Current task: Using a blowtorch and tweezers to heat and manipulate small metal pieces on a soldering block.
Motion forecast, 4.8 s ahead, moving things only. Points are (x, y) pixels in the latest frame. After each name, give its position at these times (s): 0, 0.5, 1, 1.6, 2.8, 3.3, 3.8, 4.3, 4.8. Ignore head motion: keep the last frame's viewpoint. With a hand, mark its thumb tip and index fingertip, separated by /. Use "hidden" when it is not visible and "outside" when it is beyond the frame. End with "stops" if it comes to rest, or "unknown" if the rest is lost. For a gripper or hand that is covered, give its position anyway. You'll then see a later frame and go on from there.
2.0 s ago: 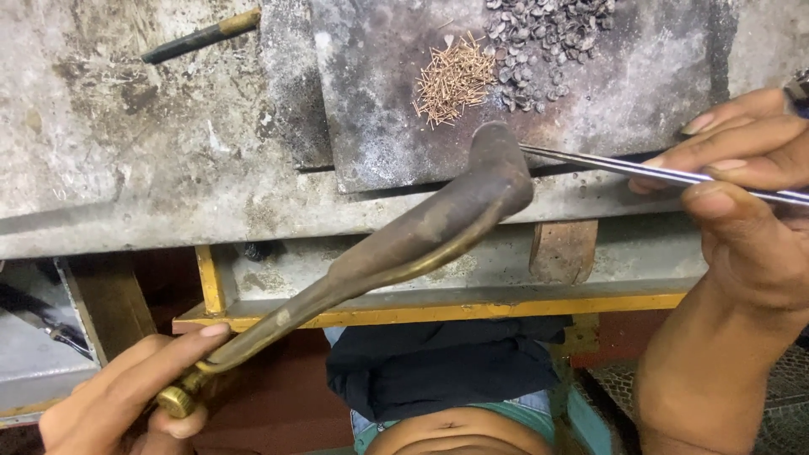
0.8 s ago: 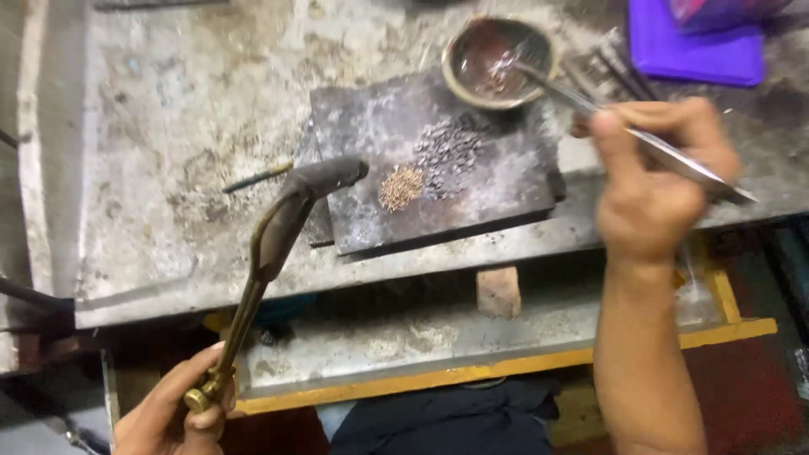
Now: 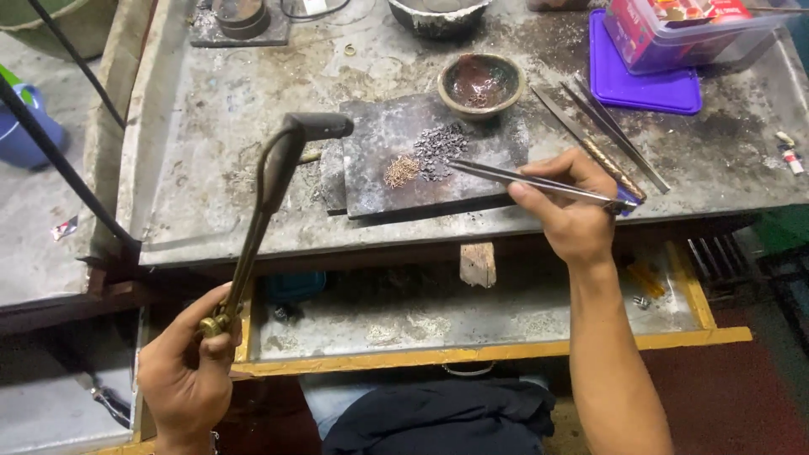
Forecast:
tiny gray metal cup piece: hidden hidden hidden hidden (428, 176) (427, 185) (426, 195) stops
left hand: (221, 321)/(223, 288) (238, 302)/(241, 269) (238, 284)/(242, 258) (246, 279)/(251, 256) (239, 263)/(246, 252) (251, 310)/(277, 282) (253, 307)/(280, 281) (249, 302)/(280, 277) (239, 290)/(266, 273)
right hand: (514, 183)/(532, 176) (500, 198)/(519, 188) (500, 196)/(518, 186) (510, 194)/(528, 187) (494, 197)/(507, 186) (492, 212)/(506, 194) (500, 217)/(512, 199) (493, 215)/(506, 198) (502, 196)/(523, 184)

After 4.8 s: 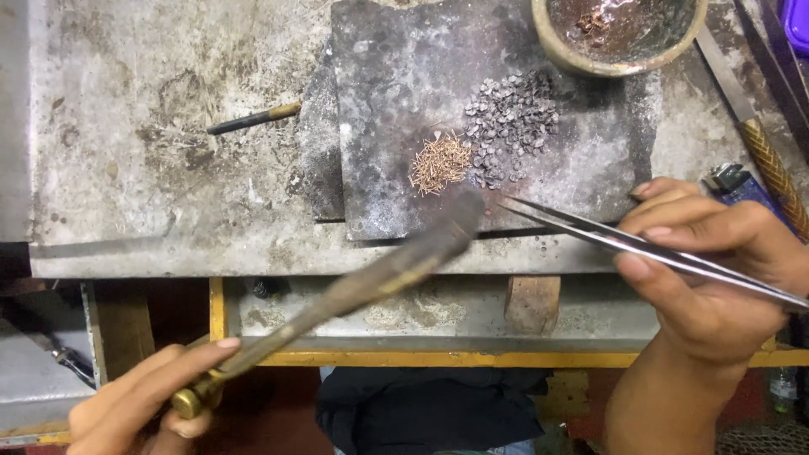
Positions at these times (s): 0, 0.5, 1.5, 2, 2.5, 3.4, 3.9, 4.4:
left hand: (190, 374)/(231, 343) (140, 365)/(175, 338) (122, 400)/(159, 353) (161, 381)/(196, 357) (166, 329)/(167, 386) (172, 404)/(181, 340) (169, 405)/(189, 345) (174, 398)/(188, 336)
right hand: (621, 253)/(669, 244) (595, 214)/(635, 237) (623, 220)/(654, 240) (692, 226)/(724, 257) (677, 219)/(702, 246) (588, 165)/(664, 181) (662, 280)/(660, 250) (700, 226)/(742, 255)

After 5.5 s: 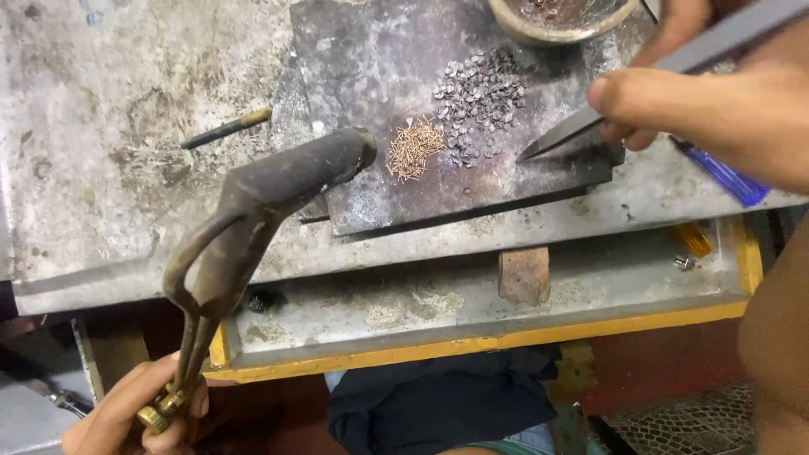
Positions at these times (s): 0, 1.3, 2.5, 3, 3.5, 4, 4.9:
left hand: (184, 428)/(187, 351) (237, 379)/(260, 333) (187, 397)/(254, 343) (178, 437)/(232, 355) (181, 442)/(234, 360) (184, 437)/(241, 355) (185, 428)/(250, 352)
right hand: (586, 84)/(613, 113) (605, 227)/(642, 211) (608, 229)/(634, 213) (603, 233)/(631, 219) stops

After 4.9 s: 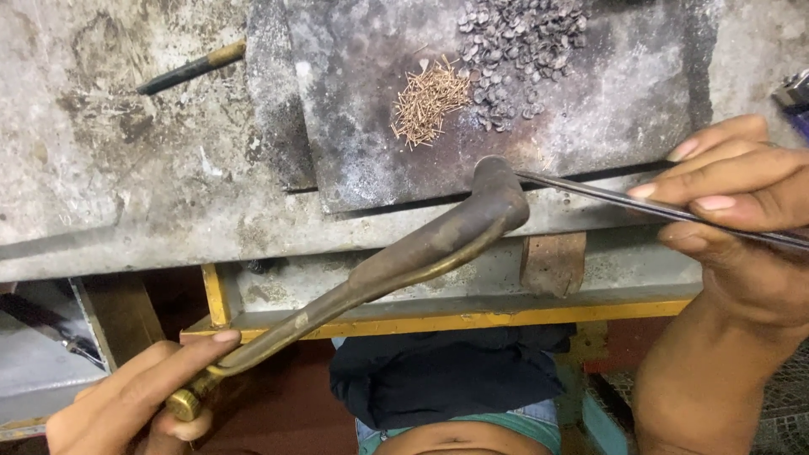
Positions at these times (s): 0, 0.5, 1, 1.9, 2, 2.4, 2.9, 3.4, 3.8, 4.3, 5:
left hand: (165, 417)/(234, 339) (164, 413)/(237, 336) (171, 409)/(237, 338) (123, 426)/(143, 346) (126, 423)/(151, 344) (128, 425)/(153, 350) (139, 403)/(194, 349) (122, 410)/(179, 354) (132, 401)/(182, 353) (160, 391)/(216, 343) (205, 378)/(238, 330)
right hand: (669, 227)/(708, 215) (668, 227)/(711, 215) (669, 229)/(706, 213) (650, 229)/(664, 190) (647, 215)/(645, 188) (666, 154)/(673, 153) (708, 98)/(713, 148) (596, 67)/(618, 106) (704, 148)/(682, 151) (648, 227)/(701, 227) (660, 236)/(705, 231)

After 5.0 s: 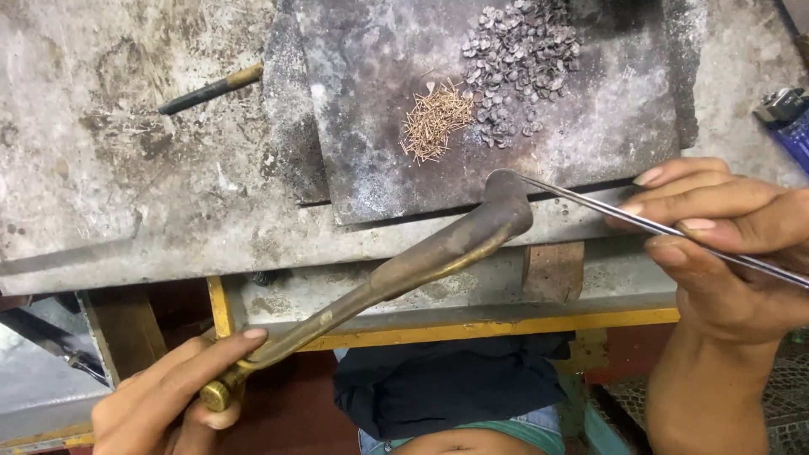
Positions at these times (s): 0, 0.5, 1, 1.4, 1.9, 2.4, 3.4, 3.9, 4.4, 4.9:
tiny gray metal cup piece: hidden hidden hidden (511, 165) hidden hidden hidden hidden (502, 185) (502, 185)
left hand: (226, 380)/(256, 335) (232, 377)/(261, 331) (234, 385)/(260, 331) (187, 372)/(245, 333) (240, 381)/(268, 330) (254, 379)/(276, 320) (258, 372)/(281, 320) (258, 368)/(283, 316) (214, 365)/(266, 325) (263, 359)/(288, 304)
right hand: (656, 242)/(696, 236) (655, 241)/(694, 238) (654, 242)/(690, 237) (663, 240)/(691, 234) (670, 241)/(689, 235) (669, 238)/(689, 234) (674, 240)/(700, 234) (673, 238)/(695, 233) (669, 234)/(680, 227) (673, 232)/(688, 231)

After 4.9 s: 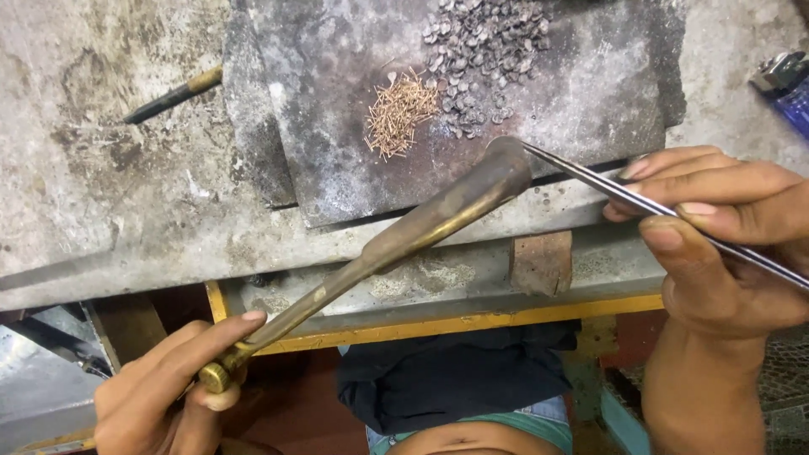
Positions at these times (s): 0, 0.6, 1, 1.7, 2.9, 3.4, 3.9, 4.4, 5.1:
left hand: (224, 371)/(256, 312) (234, 368)/(262, 307) (226, 360)/(257, 315) (177, 403)/(197, 339) (163, 414)/(186, 350) (162, 410)/(189, 352) (167, 423)/(192, 351) (165, 421)/(195, 354) (162, 419)/(186, 347)
right hand: (657, 218)/(673, 217) (657, 223)/(669, 215) (670, 221)/(701, 221) (704, 213)/(735, 205) (615, 255)/(654, 227) (619, 246)/(666, 233) (609, 240)/(658, 235) (598, 243)/(645, 227) (735, 169)/(786, 190)

